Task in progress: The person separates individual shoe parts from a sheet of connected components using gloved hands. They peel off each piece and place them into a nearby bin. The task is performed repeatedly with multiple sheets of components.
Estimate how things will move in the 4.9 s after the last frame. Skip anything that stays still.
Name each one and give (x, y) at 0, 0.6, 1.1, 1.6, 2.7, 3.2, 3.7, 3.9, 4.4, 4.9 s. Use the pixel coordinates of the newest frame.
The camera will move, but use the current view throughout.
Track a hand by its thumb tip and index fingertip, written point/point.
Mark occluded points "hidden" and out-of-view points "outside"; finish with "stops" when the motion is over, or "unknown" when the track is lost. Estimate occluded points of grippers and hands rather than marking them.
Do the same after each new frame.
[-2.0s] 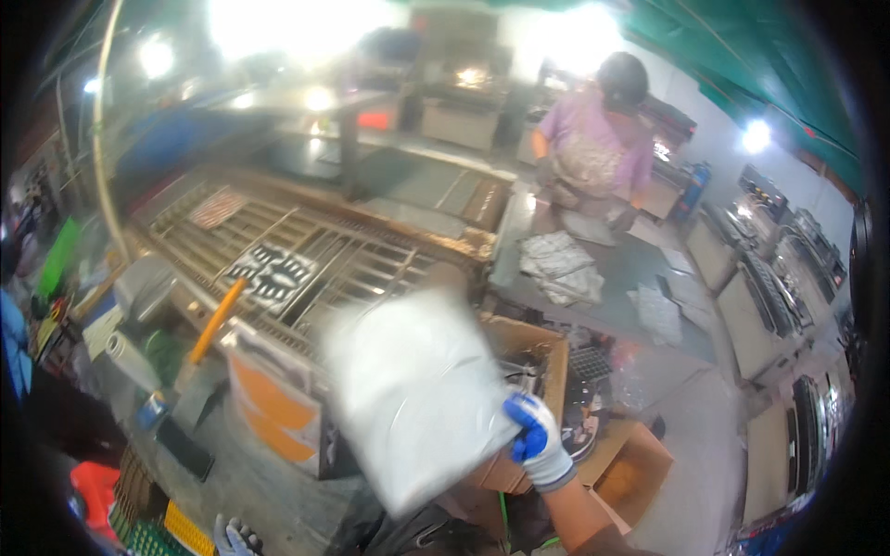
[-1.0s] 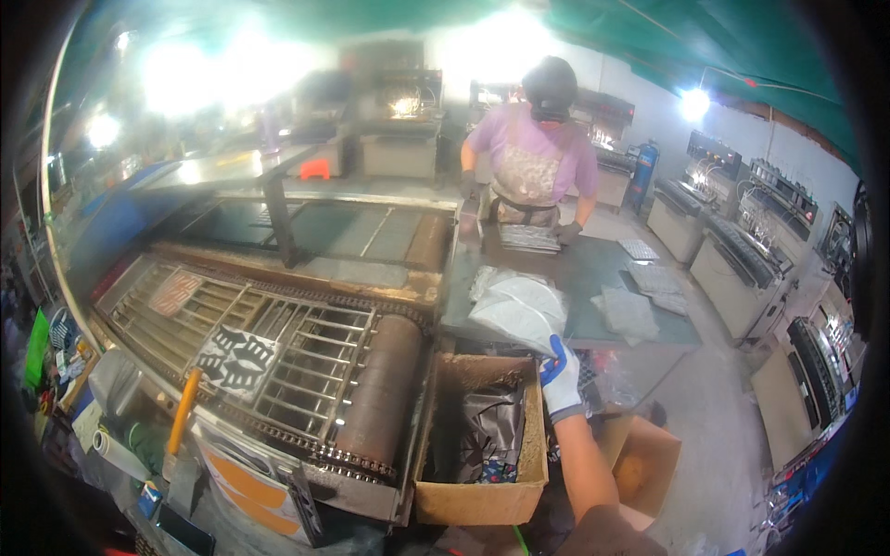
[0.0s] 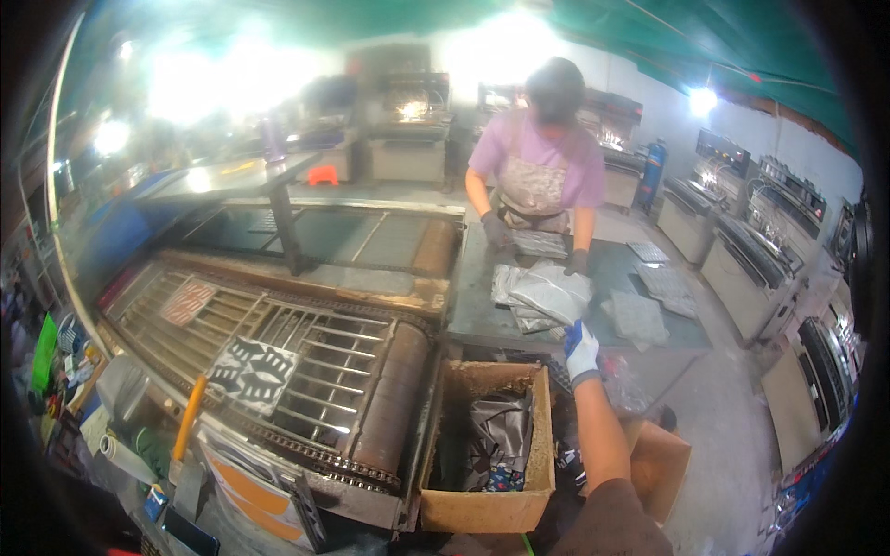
empty silver mold plate with fan-shaped cavities: (552, 292) (530, 257) hidden hidden hidden hidden hidden hidden hidden hidden
silver fan mold plate with red marks: (254, 489) (254, 489) (257, 530) outside outside stops
orange fan-shaped shoe part: (250, 481) (250, 481) (242, 515) outside outside outside outside hidden hidden hidden
orange fan-shaped shoe part: (259, 513) (259, 513) (265, 552) outside outside outside outside outside outside outside
blue-handled pick tool: hidden (339, 475) (297, 514) outside hidden outside (282, 550) outside outside outside
right hand: (579, 319)/(575, 323) (343, 482)/(334, 454) (282, 519)/(277, 503) outside outside outside (283, 555)/(278, 547) outside outside outside

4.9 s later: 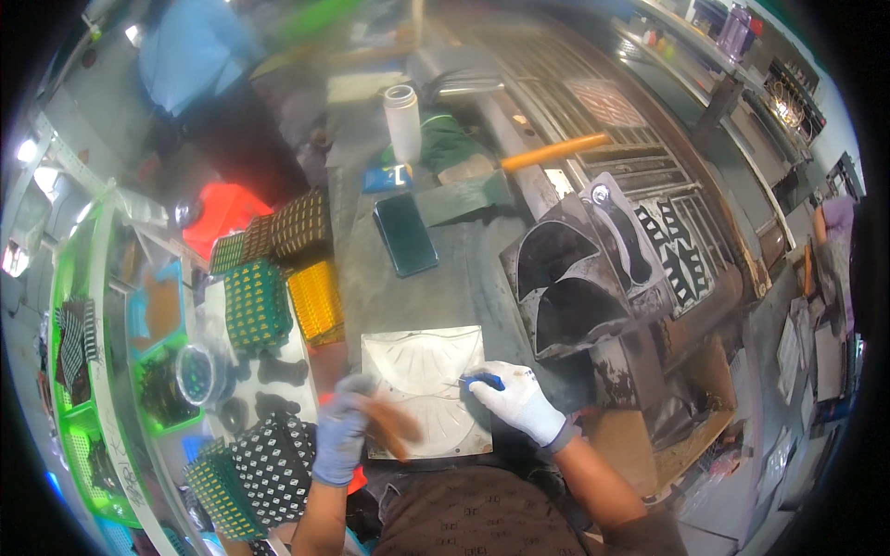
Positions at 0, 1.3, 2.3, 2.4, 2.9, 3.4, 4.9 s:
silver fan mold plate with red marks: (424, 392) (424, 392) (424, 392) (424, 392) (475, 331) (738, 383) hidden
orange fan-shaped shoe part: hidden (587, 422) (623, 531) hidden hidden hidden hidden
orange fan-shaped shoe part: (391, 424) (585, 437) (621, 533) hidden hidden hidden hidden
dark-stained fan mold plate: (565, 284) (565, 284) (565, 284) (565, 284) (565, 284) (565, 284) (489, 236)
silver mold plate with bone-shaped slots: (622, 234) (622, 234) hidden hidden hidden hidden (484, 227)
mold plate with black comb-shaped parts: (676, 253) (676, 253) (676, 253) (676, 253) (676, 253) (676, 253) (628, 289)
blue-handled pick tool: (480, 381) hidden hidden (681, 504) hidden hidden hidden
left hand: (370, 414)/(366, 399) (542, 452)/(542, 440) (446, 380)/(440, 368) (450, 381)/(443, 367) (504, 410)/(504, 390) (486, 369)/(482, 349) (472, 267)/(437, 236)
right hand: (474, 386)/(471, 375) (597, 434)/(599, 418) (647, 530)/(648, 528) (683, 508)/(681, 502) (591, 426)/(581, 393) (721, 426)/(718, 429) (658, 320)/(667, 295)

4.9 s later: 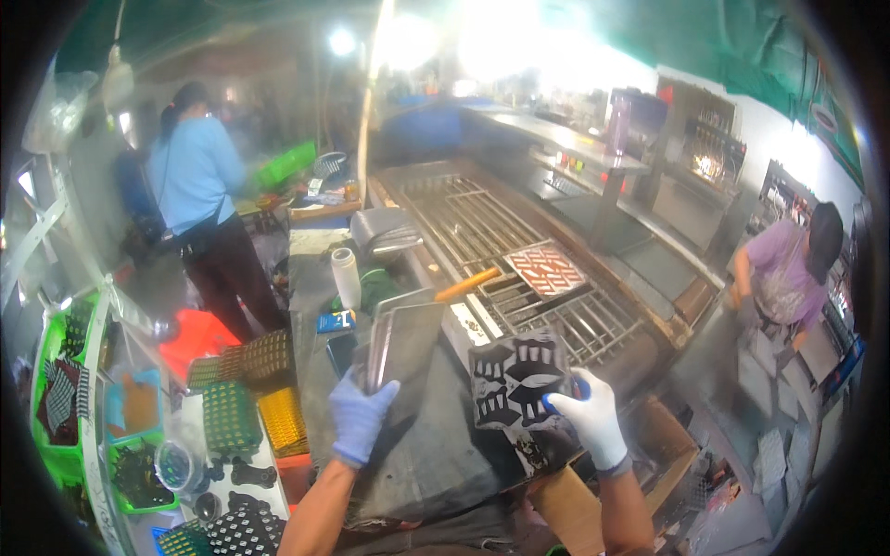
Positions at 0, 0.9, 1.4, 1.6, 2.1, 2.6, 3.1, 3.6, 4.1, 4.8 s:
dark-stained fan mold plate: (400, 359) (361, 480) stops
black fan-shaped shoe part: hidden (359, 462) (378, 467) (378, 469) (335, 486) (289, 499) (245, 509) (270, 504) (276, 509) (280, 511)
black fan-shaped shoe part: hidden (384, 500) (374, 502) (374, 502) (374, 502) (384, 512) (248, 510) (270, 506) (276, 510) (276, 514)
silver mold plate with bone-shaped slots: (382, 347) (408, 458) stops
mold plate with black comb-shaped parts: (519, 381) (497, 387) stops
blue-handled pick tool: hidden hidden (400, 451) (404, 453) (407, 466) (411, 479) (411, 471) (455, 433) stops
left hand: (393, 383)/(367, 363) (380, 495)/(373, 478) (367, 461)/(359, 440) (364, 463)/(357, 451) (361, 515)/(365, 504) (372, 517)/(365, 507) (220, 504)/(228, 489) (264, 512)/(260, 497) (277, 516)/(261, 496) (263, 514)/(261, 504)
right hand: (553, 398)/(562, 378) (406, 454)/(399, 443) (394, 455)/(387, 447) (398, 459)/(393, 450) (402, 491)/(394, 482) (406, 489)/(401, 483) (411, 472)/(405, 467) (446, 433)/(445, 421) stops

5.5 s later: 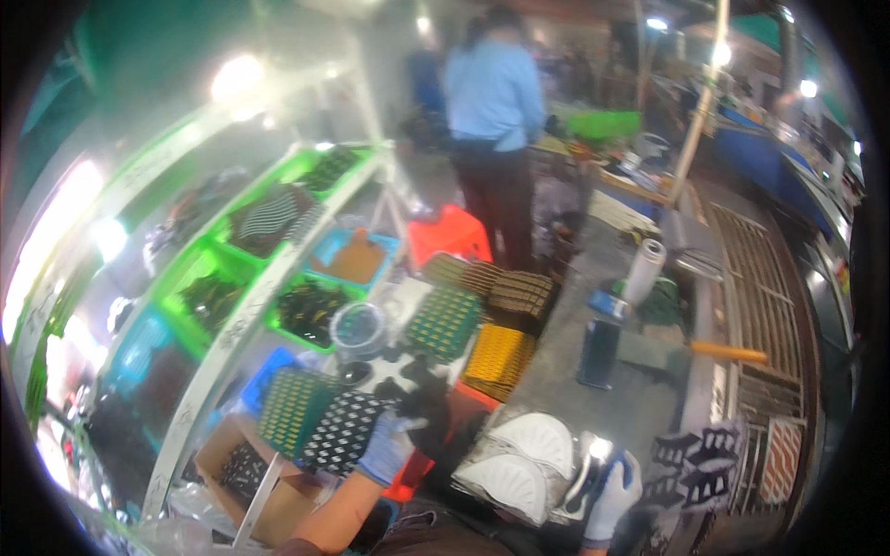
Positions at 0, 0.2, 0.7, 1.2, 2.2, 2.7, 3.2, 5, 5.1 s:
dark-stained fan mold plate: (520, 461) (520, 461) (520, 461) (520, 461) (520, 461) (514, 457) (729, 547) hidden hidden
black fan-shaped shoe part: (428, 417) (424, 409) (413, 400) (582, 508) hidden hidden hidden hidden hidden
black fan-shaped shoe part: (431, 425) (427, 417) (415, 408) (586, 519) hidden hidden hidden hidden hidden
blue-handled pick tool: (622, 470) (628, 468) (615, 500) (593, 544) (552, 521) (536, 510) hidden hidden hidden
left hand: (406, 422)/(420, 409) (409, 421)/(415, 407) (401, 418)/(400, 396) (537, 495)/(536, 478) (485, 388)/(487, 359) (475, 419)/(475, 390) (501, 409)/(502, 377) (512, 431)/(506, 405) (512, 431)/(507, 405)
right hand: (619, 465)/(624, 454) (615, 464)/(623, 452) (619, 461)/(623, 450) (581, 538)/(590, 520) unknown

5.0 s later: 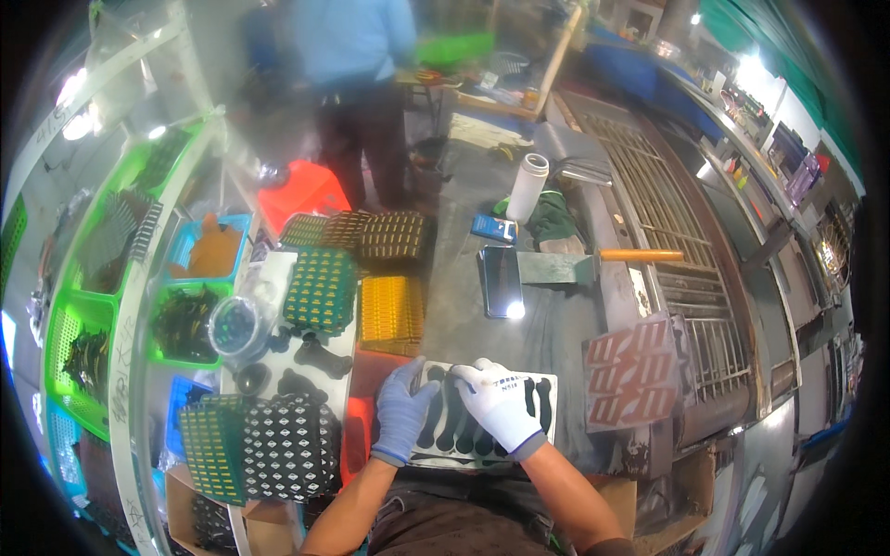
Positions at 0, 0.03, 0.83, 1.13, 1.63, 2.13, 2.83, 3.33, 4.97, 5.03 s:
blue-handled pick tool: hidden hidden (469, 379) (467, 378) (477, 384) (477, 374) (475, 384) (498, 384) (528, 382) (528, 382)
left hand: (436, 388)/(418, 362) (436, 387)/(419, 362) (436, 384)/(420, 352) (437, 384)/(418, 350) (433, 385)/(430, 370) (419, 441)/(430, 436) (446, 391)/(440, 373) (460, 394)/(455, 374) (479, 404)/(478, 373) (479, 403)/(477, 371)
right hand: (460, 380)/(456, 374) (460, 380)/(456, 374) (456, 383)/(448, 373) (460, 380)/(458, 373) (464, 390)/(458, 379) (465, 378)/(465, 365) (468, 391)/(460, 384) (491, 388)/(487, 382) (520, 387)/(515, 380) (520, 384)/(517, 380)

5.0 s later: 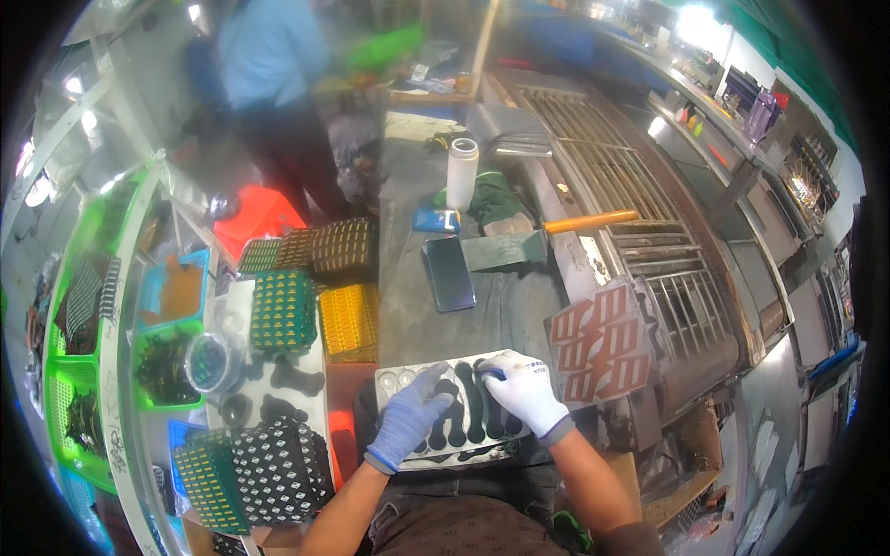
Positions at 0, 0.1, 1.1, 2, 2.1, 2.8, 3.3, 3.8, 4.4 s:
bunch of black bone-shaped strips: (462, 411) (462, 411) (385, 468) (476, 409) (476, 408) (479, 413) (481, 424) (478, 453) (435, 410)
blue-handled pick tool: (492, 371) (493, 371) (502, 377) (501, 366) (501, 365) (521, 362) (523, 385) (511, 380) (532, 374)
left hand: (448, 400)/(442, 370) (448, 399)/(441, 367) (396, 457)/(403, 436) (468, 382)/(457, 356) (469, 382)/(458, 355) (478, 390)/(475, 368) (481, 401)/(486, 375) (476, 467)/(476, 441) (456, 455)/(470, 439)
right hand: (484, 377)/(479, 370) (485, 374)/(481, 370) (492, 382)/(488, 371) (496, 369)/(494, 363) (496, 369)/(491, 363) (515, 363)/(513, 360) (514, 393)/(507, 385) (499, 385)/(499, 368) (527, 375)/(514, 365)

